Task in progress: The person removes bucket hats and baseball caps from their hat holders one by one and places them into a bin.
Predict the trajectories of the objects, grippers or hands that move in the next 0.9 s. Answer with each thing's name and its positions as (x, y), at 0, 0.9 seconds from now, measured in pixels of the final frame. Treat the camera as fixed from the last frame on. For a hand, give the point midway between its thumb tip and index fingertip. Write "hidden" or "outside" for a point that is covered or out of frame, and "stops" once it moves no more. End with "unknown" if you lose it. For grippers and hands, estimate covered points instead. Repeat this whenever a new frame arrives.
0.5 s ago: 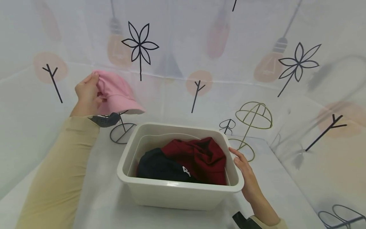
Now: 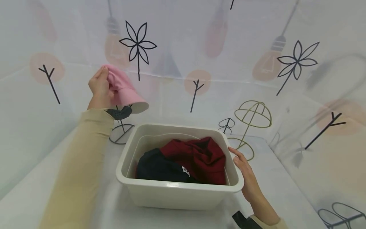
pink bucket hat: (124, 89) (129, 74)
left hand: (109, 65) (112, 42)

